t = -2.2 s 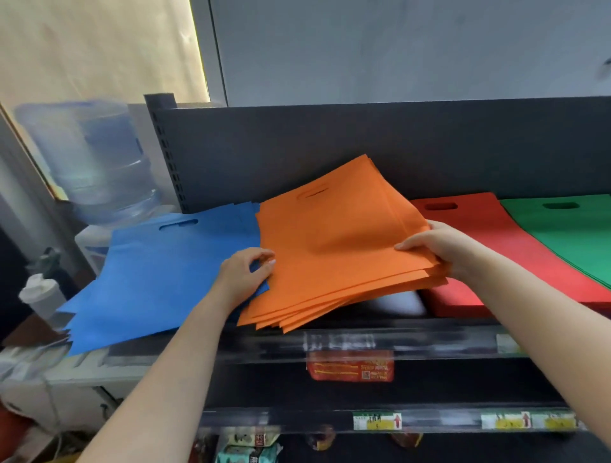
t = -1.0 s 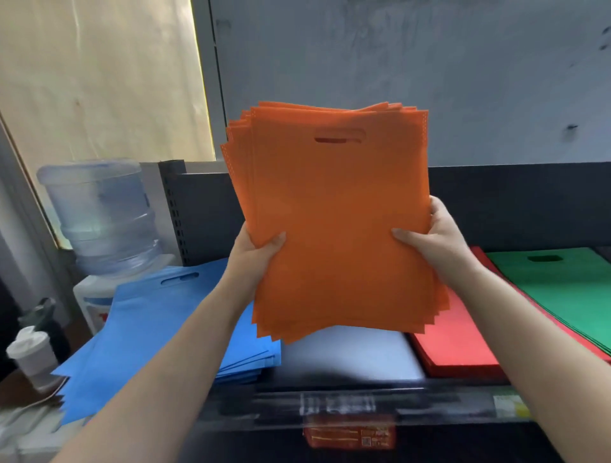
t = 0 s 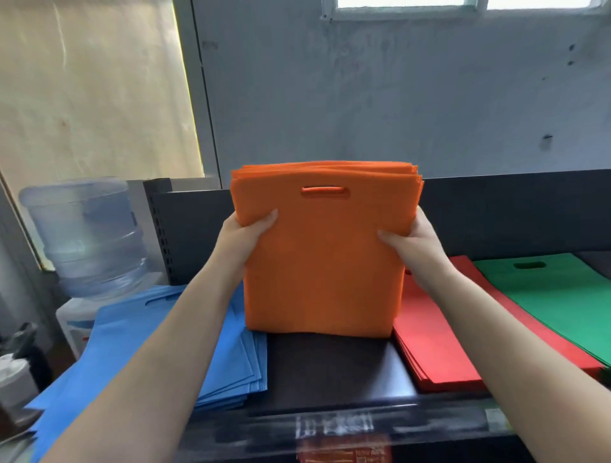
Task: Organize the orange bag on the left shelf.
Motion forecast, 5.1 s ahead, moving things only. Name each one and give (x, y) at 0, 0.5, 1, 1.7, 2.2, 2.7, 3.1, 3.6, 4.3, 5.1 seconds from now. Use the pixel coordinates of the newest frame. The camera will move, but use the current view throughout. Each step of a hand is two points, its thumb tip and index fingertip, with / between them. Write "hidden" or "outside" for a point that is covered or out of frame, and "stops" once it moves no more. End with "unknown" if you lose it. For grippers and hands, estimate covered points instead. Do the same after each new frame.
stack of orange bags: (325, 250) (328, 250) (327, 259) (327, 259) (325, 249) (325, 259) (326, 265) (329, 272) (328, 269) (329, 276)
left hand: (277, 206)/(273, 200) (270, 198)/(266, 187) (274, 197)/(243, 169) (280, 222)/(270, 211) (281, 249)/(278, 245) (279, 261)/(274, 252) (280, 281)/(275, 267) (264, 281)/(250, 260) (260, 221)/(211, 178) (267, 213)/(241, 171)
right hand: (375, 230)/(384, 201) (376, 207)/(383, 187) (377, 198)/(401, 145) (369, 221)/(375, 206) (363, 250)/(367, 237) (366, 274)/(374, 254) (367, 287)/(377, 264) (380, 291)/(409, 259) (378, 239)/(437, 179) (376, 212)/(403, 165)

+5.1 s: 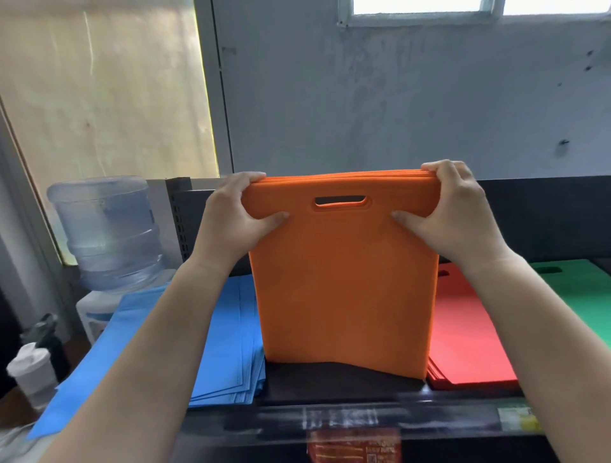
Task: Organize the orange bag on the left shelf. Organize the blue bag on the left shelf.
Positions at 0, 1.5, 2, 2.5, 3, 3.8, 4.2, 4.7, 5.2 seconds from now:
stack of orange bags: (346, 272) (335, 279) (329, 327) stops
stack of blue bags: (153, 336) (153, 336) (153, 336) (153, 336) (153, 336) (153, 336) (153, 336) (165, 341) (174, 342)
left hand: (288, 210)/(264, 170) (290, 280)/(288, 276) (295, 318)/(279, 323) (292, 325)/(281, 319) (369, 382)/(362, 349) (293, 343)/(292, 328) (198, 377)/(191, 354) (188, 386)/(194, 363) (163, 329)/(173, 333)
right hand: (392, 212)/(420, 166) (379, 283)/(379, 269) (380, 319)/(393, 288) (405, 335)/(403, 321) (399, 381)/(385, 358) (345, 336)/(336, 321) (224, 377)/(228, 353) (212, 408)/(220, 361) (231, 401)/(234, 357)

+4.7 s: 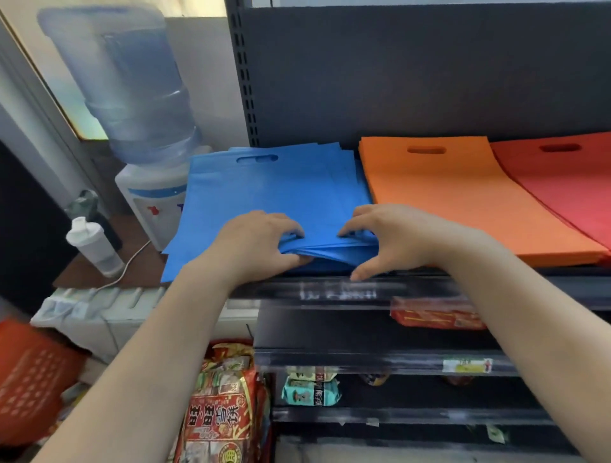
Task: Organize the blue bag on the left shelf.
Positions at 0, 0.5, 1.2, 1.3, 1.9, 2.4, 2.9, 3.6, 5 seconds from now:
stack of blue bags: (267, 208) (270, 211) (270, 206) (270, 205) (269, 206) (261, 194) (273, 207) (296, 81) (296, 114)
left hand: (313, 253)/(305, 233) (265, 195)/(270, 202) (303, 225)/(270, 232) (300, 237)/(274, 232) (272, 212)/(270, 200) (288, 228)/(271, 230) (285, 242)/(284, 241) (208, 97)/(188, 72) (215, 81)/(205, 63)
right hand: (345, 275)/(334, 231) (357, 269)/(345, 229) (328, 212)/(352, 200) (325, 206)/(351, 190) (350, 254)/(356, 231) (353, 148)/(345, 187) (326, 220)/(334, 207) (366, 131)/(381, 70) (347, 82)/(365, 50)

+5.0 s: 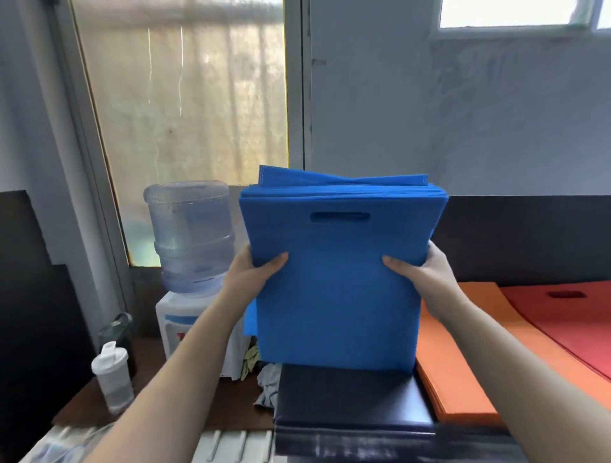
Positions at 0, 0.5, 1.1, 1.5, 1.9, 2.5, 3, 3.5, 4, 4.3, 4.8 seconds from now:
stack of blue bags: (339, 272) (350, 262) (336, 246) (342, 254) (339, 264) (340, 274) (340, 280) (341, 280) (343, 275) (337, 274) (340, 261)
left hand: (283, 252)/(277, 240) (258, 257)/(275, 265) (271, 221)/(259, 205) (279, 229)/(271, 218) (284, 236)/(281, 230) (291, 226)/(261, 192) (290, 218)/(273, 184) (292, 236)/(281, 227) (294, 266)/(287, 256) (287, 271)/(283, 266) (289, 286)/(290, 281)
right hand: (381, 257)/(392, 237) (410, 235)/(406, 223) (386, 222)/(394, 202) (388, 236)/(397, 215) (387, 252)/(390, 234) (399, 228)/(432, 186) (399, 224)/(407, 180) (387, 256)/(398, 232) (383, 282)/(392, 260) (377, 285)/(389, 261) (385, 293)/(389, 272)

